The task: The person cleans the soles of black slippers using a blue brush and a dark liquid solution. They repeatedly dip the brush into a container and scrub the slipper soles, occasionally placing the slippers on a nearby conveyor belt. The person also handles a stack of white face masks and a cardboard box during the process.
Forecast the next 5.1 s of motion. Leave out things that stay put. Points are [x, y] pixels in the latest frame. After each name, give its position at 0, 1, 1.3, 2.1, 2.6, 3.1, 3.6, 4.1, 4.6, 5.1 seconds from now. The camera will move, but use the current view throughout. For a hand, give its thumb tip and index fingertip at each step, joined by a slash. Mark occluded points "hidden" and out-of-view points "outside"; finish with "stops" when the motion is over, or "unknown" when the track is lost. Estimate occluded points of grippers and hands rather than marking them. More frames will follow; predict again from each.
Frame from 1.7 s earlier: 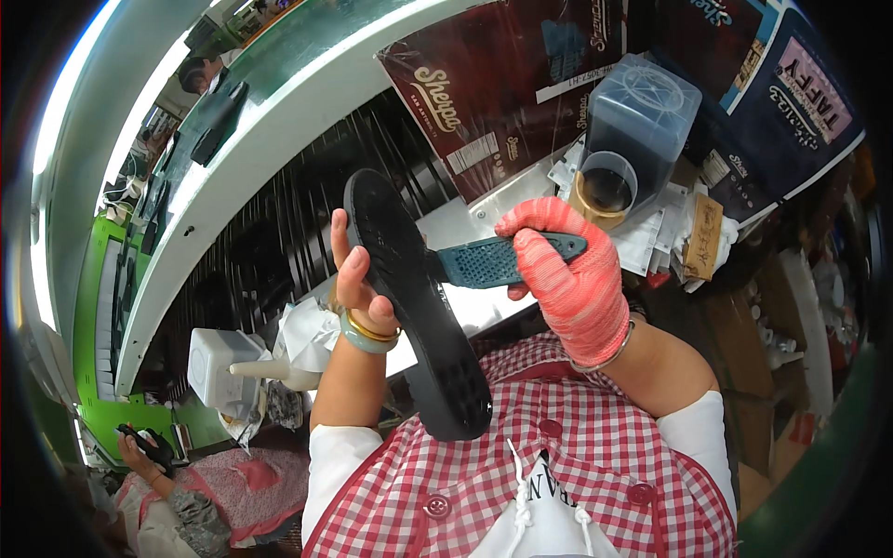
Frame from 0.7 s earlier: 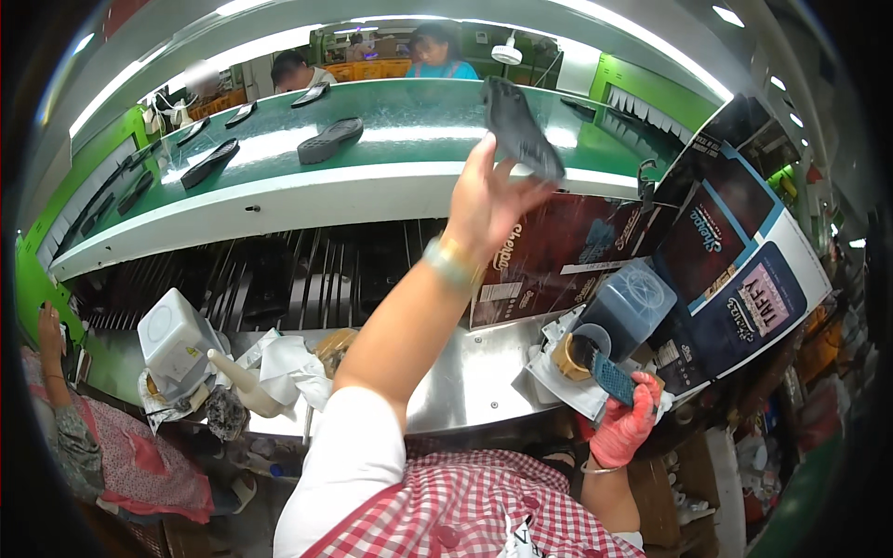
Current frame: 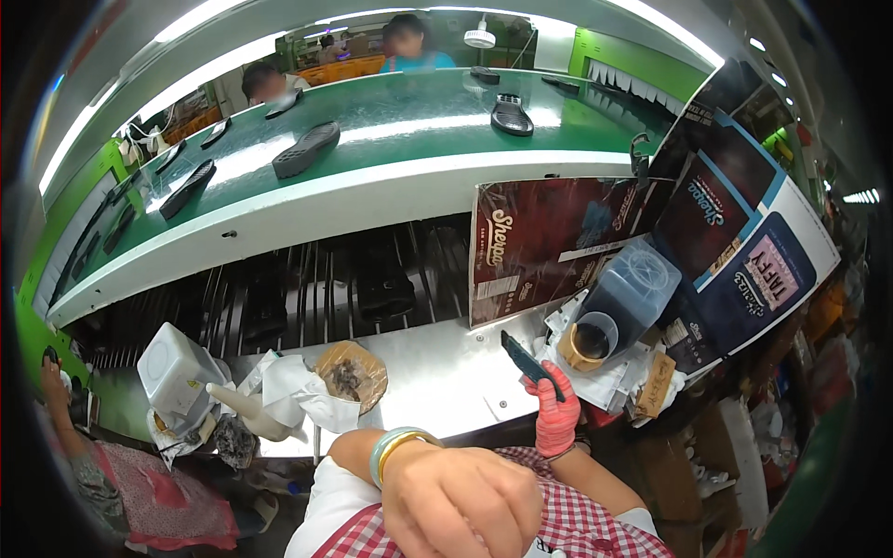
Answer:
blue brush: [529, 364] [491, 360] [492, 358] [493, 357] [493, 354] [492, 360] [495, 356] [499, 353] stops
left hand: outside [526, 490]/[538, 482] [545, 487]/[552, 482] [528, 420]/[537, 423] [522, 410]/[532, 414] [564, 252]/[554, 172] [557, 447]/[569, 437] stops
right hand: [545, 382]/[546, 365] [480, 383]/[483, 378] [479, 383]/[481, 378] [478, 389]/[479, 374] [477, 387]/[475, 368] [476, 392]/[472, 377] [480, 393]/[475, 376] [482, 391]/[479, 373] [484, 393]/[482, 373] [489, 394]/[482, 374]

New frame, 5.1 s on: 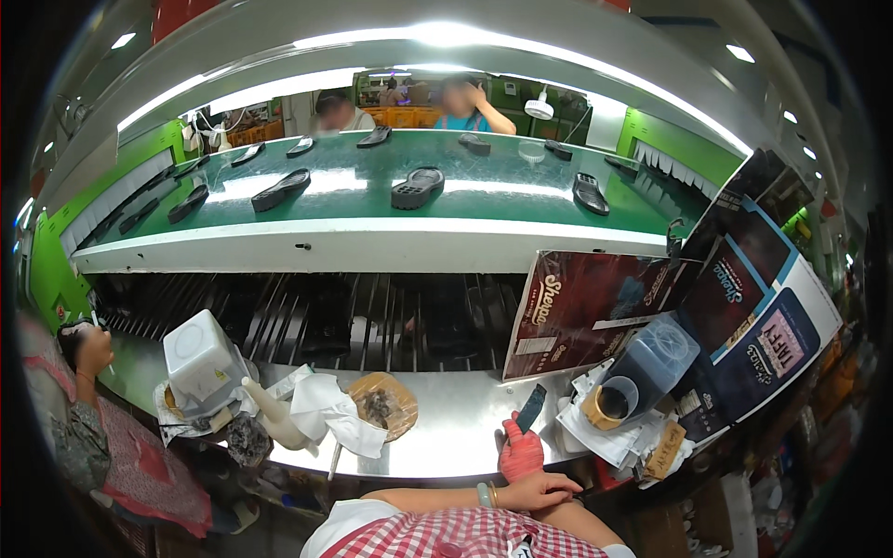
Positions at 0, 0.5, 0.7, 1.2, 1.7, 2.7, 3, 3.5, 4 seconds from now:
left hand: [565, 496]/[579, 490] [563, 503]/[580, 496] [559, 502]/[576, 497] [557, 501]/[574, 494] [558, 501]/[572, 494] [563, 505]/[576, 500] [563, 504]/[576, 498] [562, 499]/[573, 492] [596, 308]/[564, 234]

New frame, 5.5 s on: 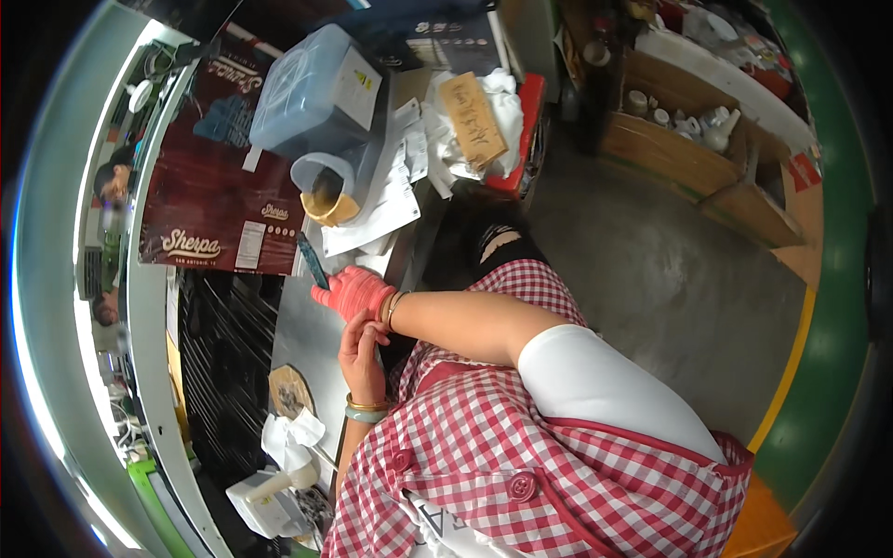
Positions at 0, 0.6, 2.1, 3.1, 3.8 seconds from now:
blue brush: [313, 262] [325, 252] [330, 247] stops
left hand: [368, 327]/[369, 311] [384, 319]/[387, 303] [394, 311]/[396, 293] [395, 309]/[397, 293] [400, 308]/[403, 290]
right hand: [349, 318]/[318, 288] [352, 292]/[329, 282] [359, 283]/[338, 277] stops

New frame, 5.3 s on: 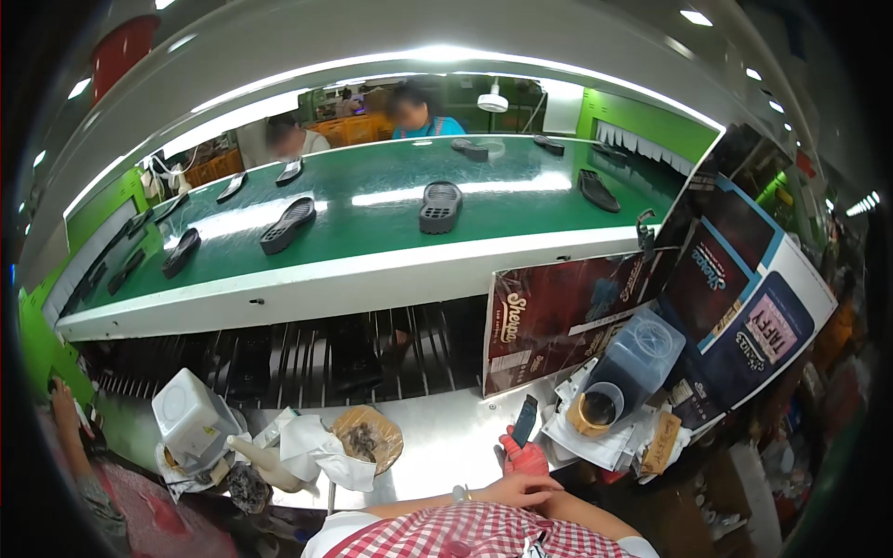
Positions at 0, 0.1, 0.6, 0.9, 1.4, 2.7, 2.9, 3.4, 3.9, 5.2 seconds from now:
left hand: [548, 497]/[558, 491] [570, 491]/[584, 491] [574, 481]/[592, 486] [574, 475]/[594, 479] [569, 472]/[592, 475] [567, 470]/[591, 474] [566, 471]/[591, 474] [570, 476]/[592, 480] [560, 482]/[582, 480] [528, 497]/[541, 493]

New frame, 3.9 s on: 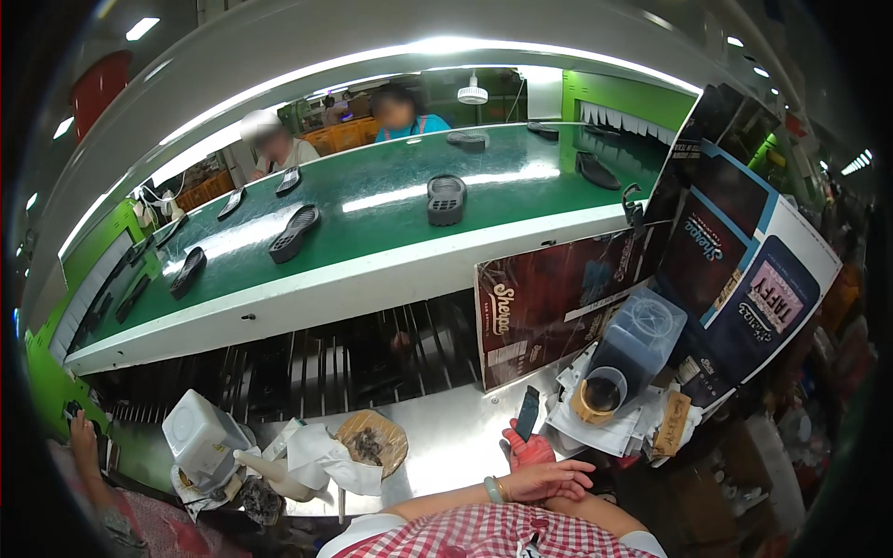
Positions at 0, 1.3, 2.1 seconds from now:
blue brush: [526, 414] [537, 411] [510, 426]
black slipper sole: [445, 199] [445, 199] [455, 183]
left hand: [571, 473]/[594, 469] [538, 489]/[552, 485] [450, 191]/[434, 199]
right hand: [515, 450]/[512, 435] [522, 444]/[517, 429] [509, 462]/[497, 446]

